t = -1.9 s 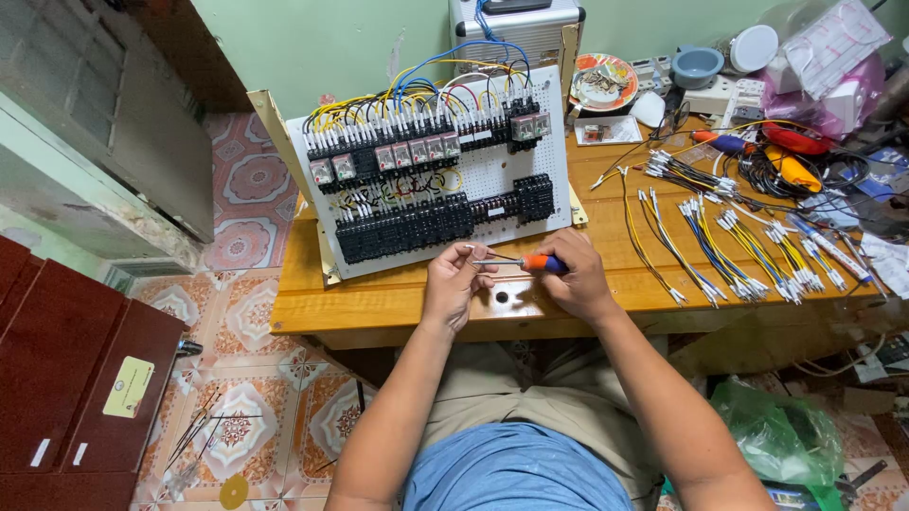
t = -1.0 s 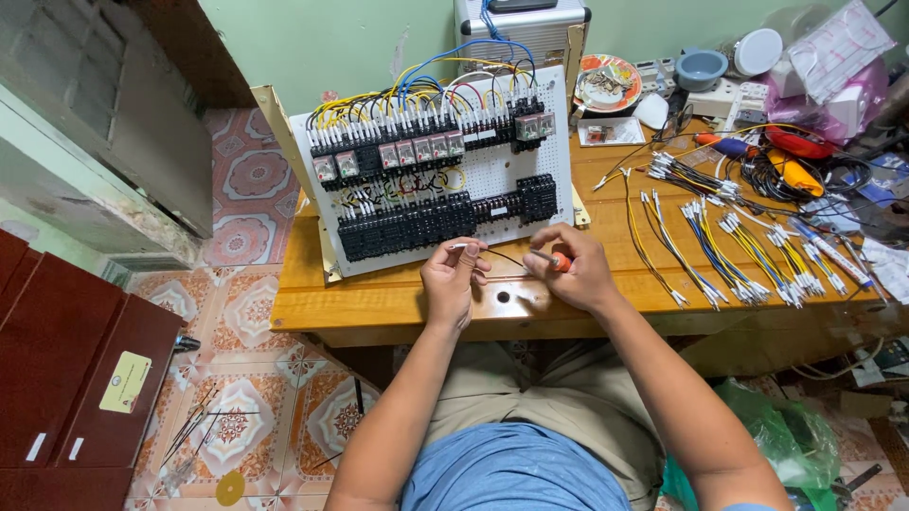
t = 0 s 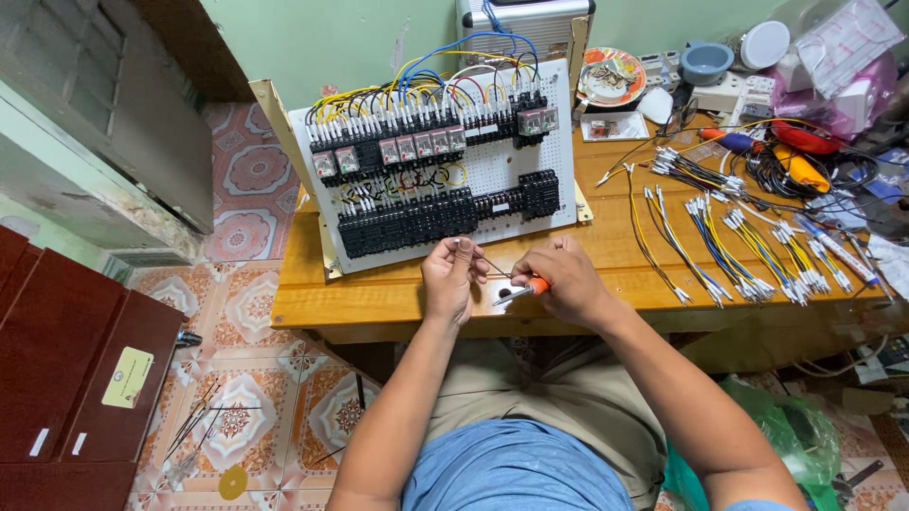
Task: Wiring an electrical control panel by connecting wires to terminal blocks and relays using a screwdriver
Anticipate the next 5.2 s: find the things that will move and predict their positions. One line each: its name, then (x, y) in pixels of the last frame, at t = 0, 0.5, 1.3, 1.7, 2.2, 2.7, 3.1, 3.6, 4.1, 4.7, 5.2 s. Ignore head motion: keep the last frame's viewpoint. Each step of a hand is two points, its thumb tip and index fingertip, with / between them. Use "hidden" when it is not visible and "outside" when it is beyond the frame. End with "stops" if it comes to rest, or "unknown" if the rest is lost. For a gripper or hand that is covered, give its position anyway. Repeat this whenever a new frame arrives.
orange and blue screwdriver: (534, 285) (542, 272) (542, 260) (542, 262) (543, 261) (553, 262) (549, 269) (544, 268) (536, 267) (780, 214) (842, 221)
short black wire with white ends: (493, 265) (498, 260) (504, 251) (502, 252) (501, 261) (507, 266) (506, 274) (507, 271) (506, 273) (744, 212) hidden
left hand: (466, 236)/(470, 245) (465, 240)/(473, 250) (491, 247)/(486, 245) (491, 249)/(484, 245) (488, 249)/(484, 248) (492, 253)/(490, 253) (490, 253)/(488, 260) (494, 255)/(494, 258) (497, 258)/(496, 259) (508, 261)/(505, 253) (512, 266)/(511, 259)
right hand: (516, 279)/(523, 280) (522, 270)/(529, 265) (536, 263)/(538, 253) (525, 270)/(527, 261) (523, 271)/(527, 268) (528, 277)/(532, 279) (527, 284)/(532, 285) (519, 290)/(523, 287) (516, 291)/(524, 291) (734, 227)/(743, 235) (805, 240)/(840, 249)

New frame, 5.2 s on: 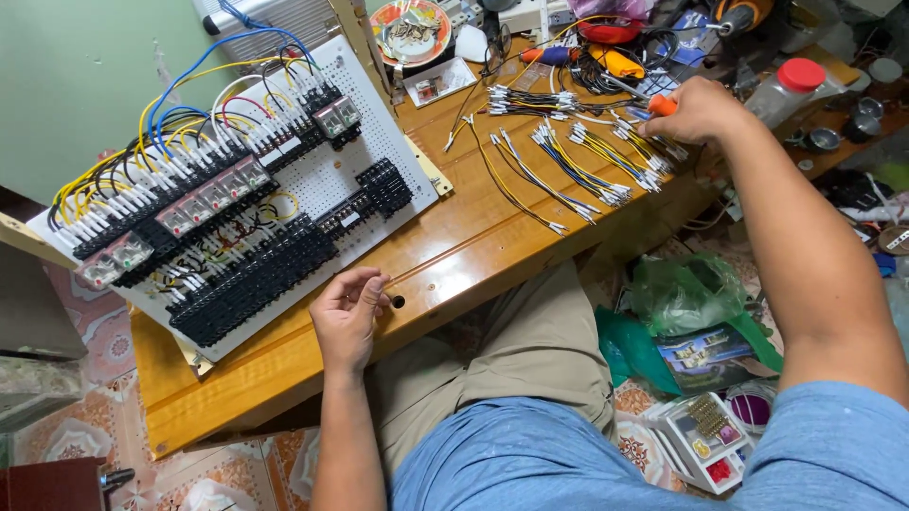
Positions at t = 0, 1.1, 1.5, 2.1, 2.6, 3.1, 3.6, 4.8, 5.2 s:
orange and blue screwdriver: (658, 104) (530, 74) (533, 73) (442, 148) (268, 218) (232, 218) hidden hidden hidden
left hand: (380, 280)/(377, 271) (378, 280)/(376, 274) (380, 281)/(379, 276) (292, 242)/(286, 240) (266, 230)/(263, 222) (274, 227)/(270, 220) (257, 235)/(265, 248) (262, 235)/(264, 240) (254, 230)/(259, 242)
right hand: (636, 133)/(666, 129) (531, 93)/(540, 90) (526, 96)/(538, 89) (464, 154)/(450, 122) (284, 219)/(278, 210) (244, 214)/(240, 213) (210, 238)/(218, 229) (237, 241)/(209, 220) (213, 243)/(209, 222)

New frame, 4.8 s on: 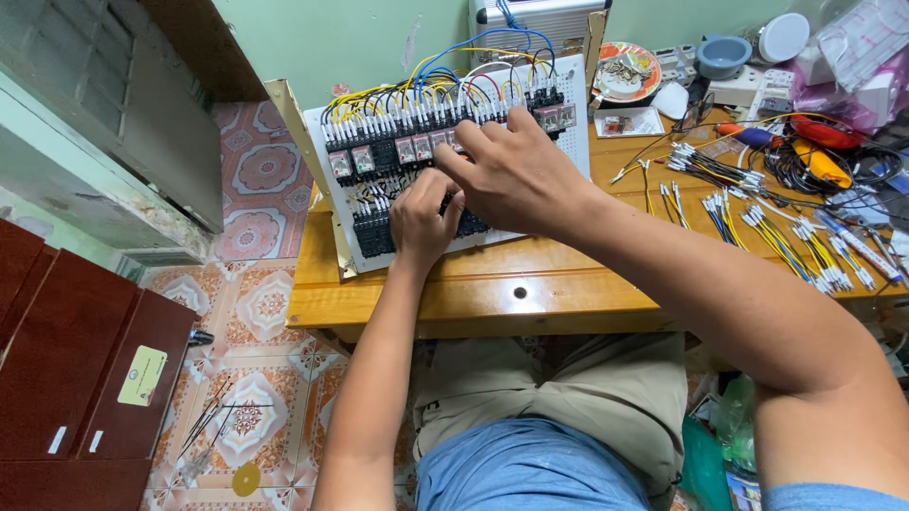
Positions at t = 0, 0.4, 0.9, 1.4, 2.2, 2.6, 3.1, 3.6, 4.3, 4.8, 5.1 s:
orange and blue screwdriver: hidden hidden hidden (484, 168) (478, 209) (472, 212) (470, 219) (473, 213) (478, 205) (471, 205) (471, 207)
left hand: (467, 189)/(458, 194) (462, 182)/(457, 193) (454, 181)/(449, 189) (445, 178)/(444, 176) (446, 176)/(457, 163) stops
right hand: (460, 184)/(455, 158) (451, 177)/(459, 159) (464, 177)/(458, 165) (486, 166)/(511, 170) (485, 229)/(487, 220) (472, 235)/(473, 220) (475, 229)/(469, 221) (471, 228)/(477, 229) (474, 224)/(473, 204) (471, 224)/(469, 209) (466, 225)/(467, 208)

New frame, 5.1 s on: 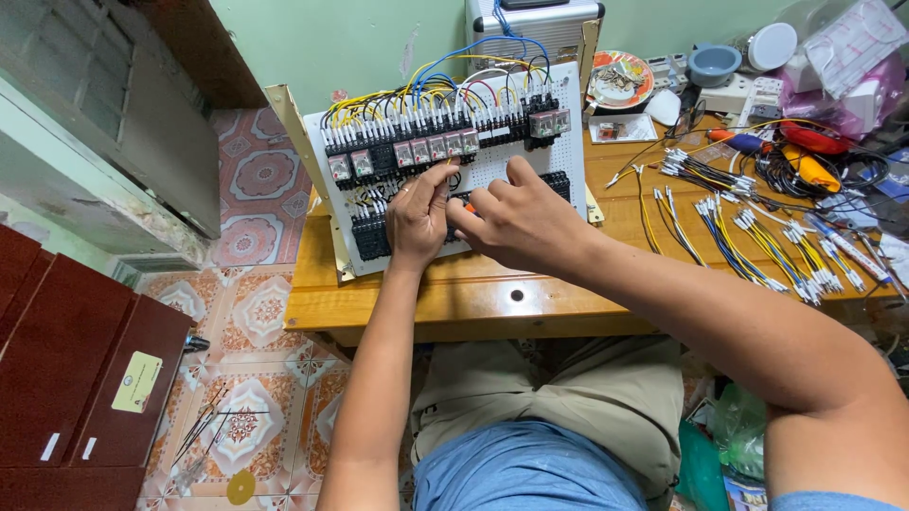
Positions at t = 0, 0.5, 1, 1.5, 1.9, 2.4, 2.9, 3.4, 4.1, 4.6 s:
orange and blue screwdriver: (469, 209) (464, 207) (525, 186) (585, 165) (596, 236) (579, 275) (563, 276) (546, 282) (539, 267) (547, 264)
short yellow wire with white ends: (454, 163) (454, 163) (455, 163) (447, 165) (551, 249) (530, 278) (530, 279) (522, 275) (513, 274) (523, 277)
left hand: (444, 182)/(458, 169) (444, 183)/(458, 170) (445, 182)/(459, 169) (437, 179)/(452, 170) (539, 263)/(554, 255) (520, 286)/(520, 272) (521, 294)/(521, 281) (513, 286)/(507, 283) (505, 277)/(493, 279) (510, 277)/(493, 286)
right hand: (463, 227)/(465, 210) (471, 227)/(460, 211) (469, 225)/(464, 215) (621, 167)/(615, 172) (569, 246)/(555, 231) (546, 291)/(552, 298) (553, 280)/(560, 281) (551, 289)/(552, 280) (531, 262)/(540, 258) (541, 262)/(544, 252)

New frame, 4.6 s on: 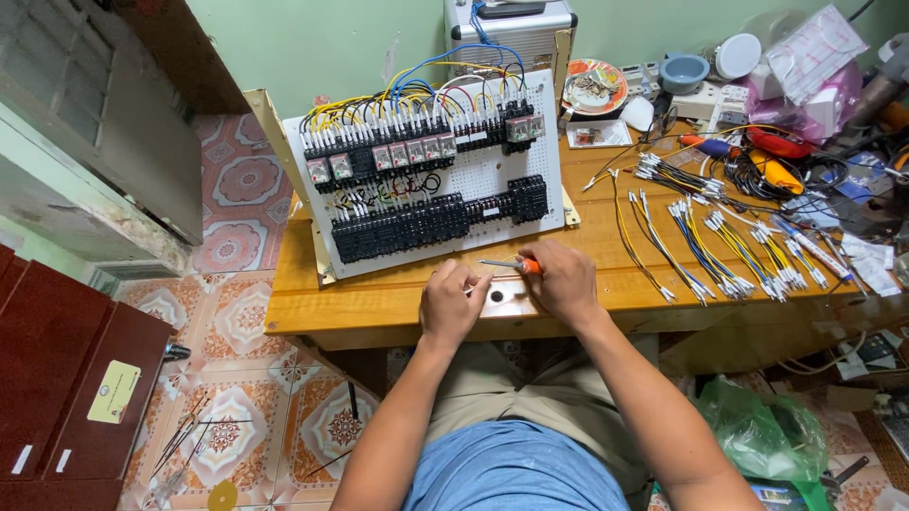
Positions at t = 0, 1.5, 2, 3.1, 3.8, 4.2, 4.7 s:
orange and blue screwdriver: (527, 265) (533, 271) (531, 265) (539, 269) (542, 284) stops
short yellow wire with white ends: (503, 278) (492, 261) stops
left hand: (491, 278)/(473, 287) (471, 266)/(461, 266) (471, 265)/(464, 265) (477, 266)/(470, 269) (494, 256)/(487, 251) (491, 256)/(486, 253) (499, 260)/(495, 255)

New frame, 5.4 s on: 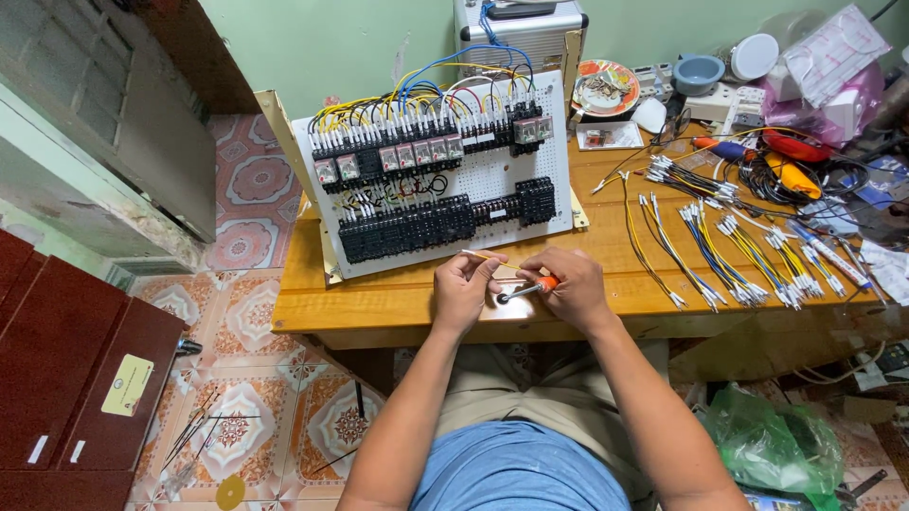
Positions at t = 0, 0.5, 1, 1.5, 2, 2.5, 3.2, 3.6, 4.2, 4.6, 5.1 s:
orange and blue screwdriver: (543, 285) (545, 285) (544, 288) (546, 288) (572, 270) (782, 206) (763, 230) (804, 224) (808, 243) (816, 245) (713, 199)
short yellow wire with white ends: (506, 265) (506, 265) (504, 265) (506, 265) (528, 244) (725, 207) (735, 242) hidden hidden hidden hidden
left hand: (498, 258)/(500, 255) (498, 260)/(495, 262) (509, 267)/(500, 262) (510, 272)/(502, 266) (512, 269)/(501, 257) (518, 270)/(509, 262) (522, 267)/(513, 261) (518, 271)/(512, 269) (518, 272)/(513, 269) (516, 275)/(512, 275) (492, 254)/(488, 246)
right hand: (521, 271)/(523, 272) (520, 271)/(523, 271) (518, 276)/(520, 276) (516, 276)/(519, 273) (542, 259)/(545, 261) (741, 213)/(742, 216) (735, 251)/(744, 252) (763, 239)/(783, 247) (772, 257)/(783, 261) (781, 254)/(796, 261) (723, 221)/(732, 192)

